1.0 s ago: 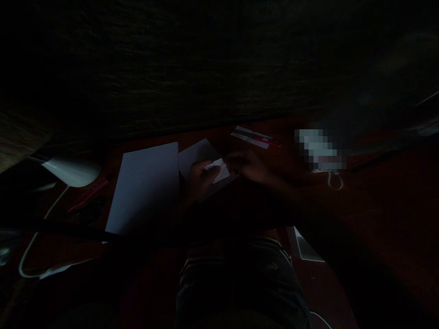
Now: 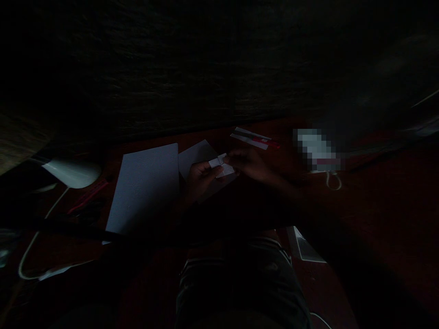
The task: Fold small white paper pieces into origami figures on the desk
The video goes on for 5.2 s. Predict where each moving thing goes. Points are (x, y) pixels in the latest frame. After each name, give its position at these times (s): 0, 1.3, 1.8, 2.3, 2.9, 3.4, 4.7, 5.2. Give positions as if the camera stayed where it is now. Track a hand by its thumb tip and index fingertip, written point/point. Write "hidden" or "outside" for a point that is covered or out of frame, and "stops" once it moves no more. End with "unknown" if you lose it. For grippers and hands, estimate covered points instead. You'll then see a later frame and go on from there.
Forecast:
small folded white paper: (222, 165) (227, 170) (227, 176) (228, 177) (227, 171) (226, 169) (226, 175) (225, 173)
left hand: (226, 167)/(225, 168) (226, 169)/(223, 159) (224, 170)/(222, 169) (224, 173)/(220, 173) (222, 169)/(216, 168) (222, 166)/(217, 169) (222, 170)/(215, 172) (222, 169)/(216, 168)
right hand: (220, 161)/(226, 166) (220, 173)/(224, 172) (223, 177)/(225, 177) (225, 179)/(225, 177) (224, 174)/(225, 174) (222, 172)/(219, 173) stops

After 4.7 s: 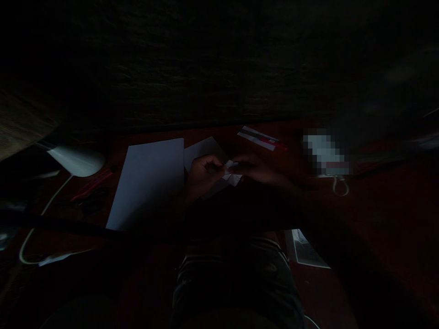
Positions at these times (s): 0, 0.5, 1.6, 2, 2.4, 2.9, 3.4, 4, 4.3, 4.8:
left hand: (228, 168)/(221, 170) (229, 167)/(222, 166) (229, 163)/(221, 167) (230, 162)/(224, 168) (228, 163)/(221, 167) (235, 168)/(226, 173) (232, 164)/(222, 174) (233, 166)/(224, 175) (232, 168)/(224, 180) (233, 166)/(225, 171)

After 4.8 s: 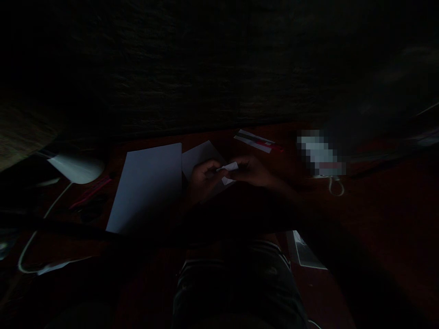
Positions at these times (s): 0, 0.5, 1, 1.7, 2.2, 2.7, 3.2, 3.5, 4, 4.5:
small folded white paper: (228, 171) (226, 173) (229, 166) (227, 168) (230, 166) (228, 169) (226, 172) (222, 165) (220, 167) (218, 166)
left hand: (229, 170)/(222, 175) (227, 171)/(216, 175) (229, 171)/(222, 177) (227, 173)/(220, 175) (225, 169)/(219, 175) (224, 170)/(221, 167) (227, 168)/(219, 178) stops
right hand: (226, 177)/(227, 175) (224, 178)/(225, 178) (228, 171)/(228, 168) (225, 175)/(224, 173) (228, 170)/(228, 168) (226, 174)/(226, 172) (223, 178)/(222, 177) (224, 171)/(226, 166) (226, 172)/(226, 161) (228, 168)/(226, 162)

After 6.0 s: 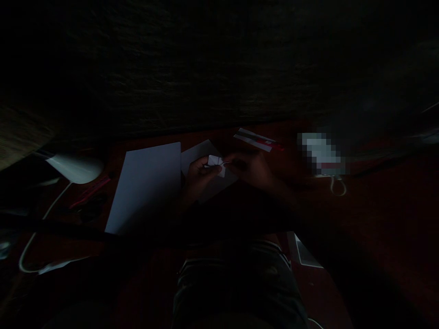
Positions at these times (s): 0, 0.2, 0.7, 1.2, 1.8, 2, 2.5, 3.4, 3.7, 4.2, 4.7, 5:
right hand: (226, 166)/(222, 166) (227, 165)/(223, 167) (225, 165)/(223, 164) (227, 165)/(223, 168) (226, 169)/(224, 175) (226, 169)/(224, 177) (229, 167)/(223, 174) (229, 163)/(227, 161) (221, 166)/(226, 168) stops

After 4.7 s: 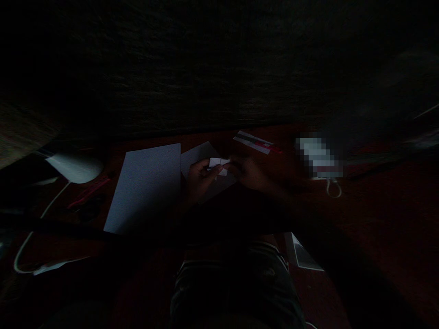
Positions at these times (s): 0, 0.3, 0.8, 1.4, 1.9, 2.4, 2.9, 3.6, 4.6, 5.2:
left hand: (224, 166)/(221, 167) (222, 165)/(220, 166) (221, 165)/(219, 166) (215, 161)/(220, 169) (220, 162)/(220, 168) (219, 161)/(220, 172) (222, 164)/(220, 168) (222, 166)/(218, 171) (222, 168)/(221, 168) (225, 169)/(225, 169)

